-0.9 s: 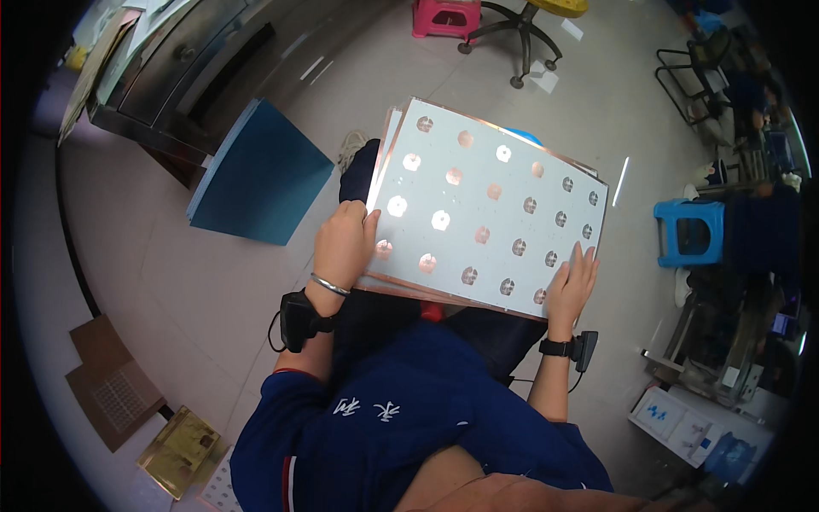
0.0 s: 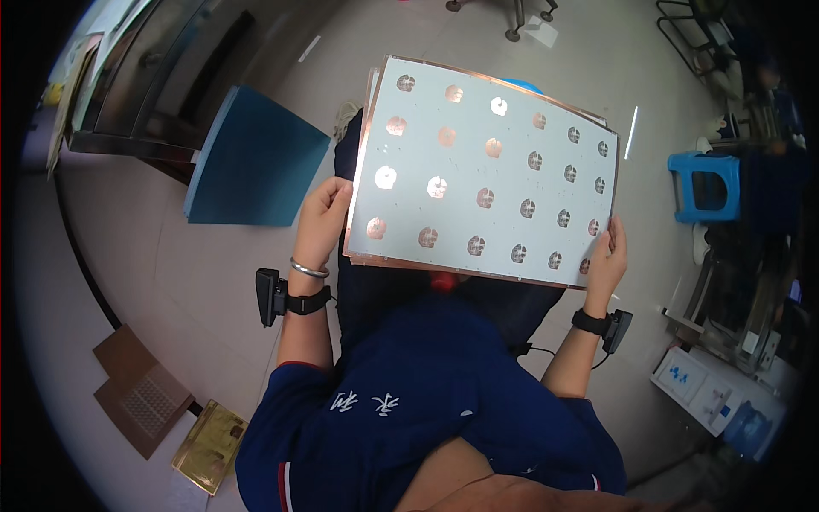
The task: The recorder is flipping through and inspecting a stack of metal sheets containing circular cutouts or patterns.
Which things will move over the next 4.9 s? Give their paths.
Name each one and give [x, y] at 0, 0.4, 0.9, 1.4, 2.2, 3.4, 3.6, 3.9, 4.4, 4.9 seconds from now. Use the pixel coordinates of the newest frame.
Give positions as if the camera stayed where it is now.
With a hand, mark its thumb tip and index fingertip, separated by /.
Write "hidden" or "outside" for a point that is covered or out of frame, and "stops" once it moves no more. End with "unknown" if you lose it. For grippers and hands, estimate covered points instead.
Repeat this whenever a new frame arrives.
white metal sheet with copper patterns and blue back: [489, 174] [489, 176] [488, 174] [490, 172] [498, 177] [480, 173] [475, 173] [470, 169] [484, 157] [499, 167]
left hand: [352, 187]/[356, 198] [355, 196]/[358, 200] [353, 192]/[353, 195] [351, 185]/[347, 186] [344, 186]/[344, 182] [361, 190]/[350, 201] [362, 190]/[351, 202] [348, 181]/[344, 189] [339, 182]/[346, 186] [320, 178]/[327, 185]
right hand: [607, 233]/[616, 218] [616, 235]/[620, 222] [610, 237]/[615, 223] [611, 240]/[616, 224] [622, 238]/[617, 223] [579, 221]/[586, 195] unknown

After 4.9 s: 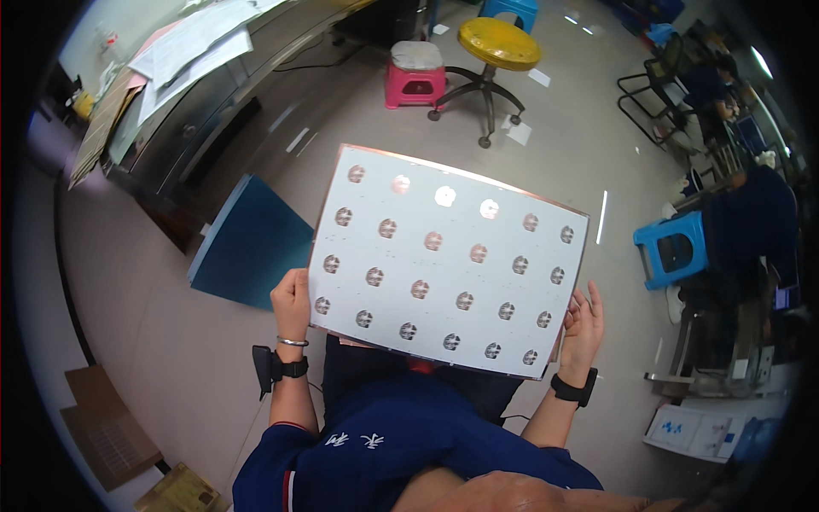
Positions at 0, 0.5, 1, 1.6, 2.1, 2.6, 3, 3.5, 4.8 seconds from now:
white metal sheet with copper patterns and blue back: [448, 265] [447, 271] [451, 274] [443, 271] [386, 239] [333, 275] [320, 286] [272, 250] [269, 244]
white metal sheet with copper patterns: hidden hidden hidden hidden [469, 263] [469, 263] [469, 263] [469, 263] [489, 259]
left hand: [302, 270]/[307, 277] [303, 274]/[307, 283] [307, 272]/[313, 284] [305, 266]/[319, 274] [300, 298]/[313, 272] [304, 338]/[305, 321] [295, 330]/[298, 326] [259, 298]/[253, 303] [333, 270]/[340, 265]
right hand: [585, 301]/[590, 283] [586, 296]/[585, 273] [569, 297]/[556, 284] [572, 305]/[561, 290] [504, 281]/[498, 257] [443, 295]/[441, 263] [453, 299]/[448, 270] [469, 300]/[465, 276] [582, 313]/[590, 295]

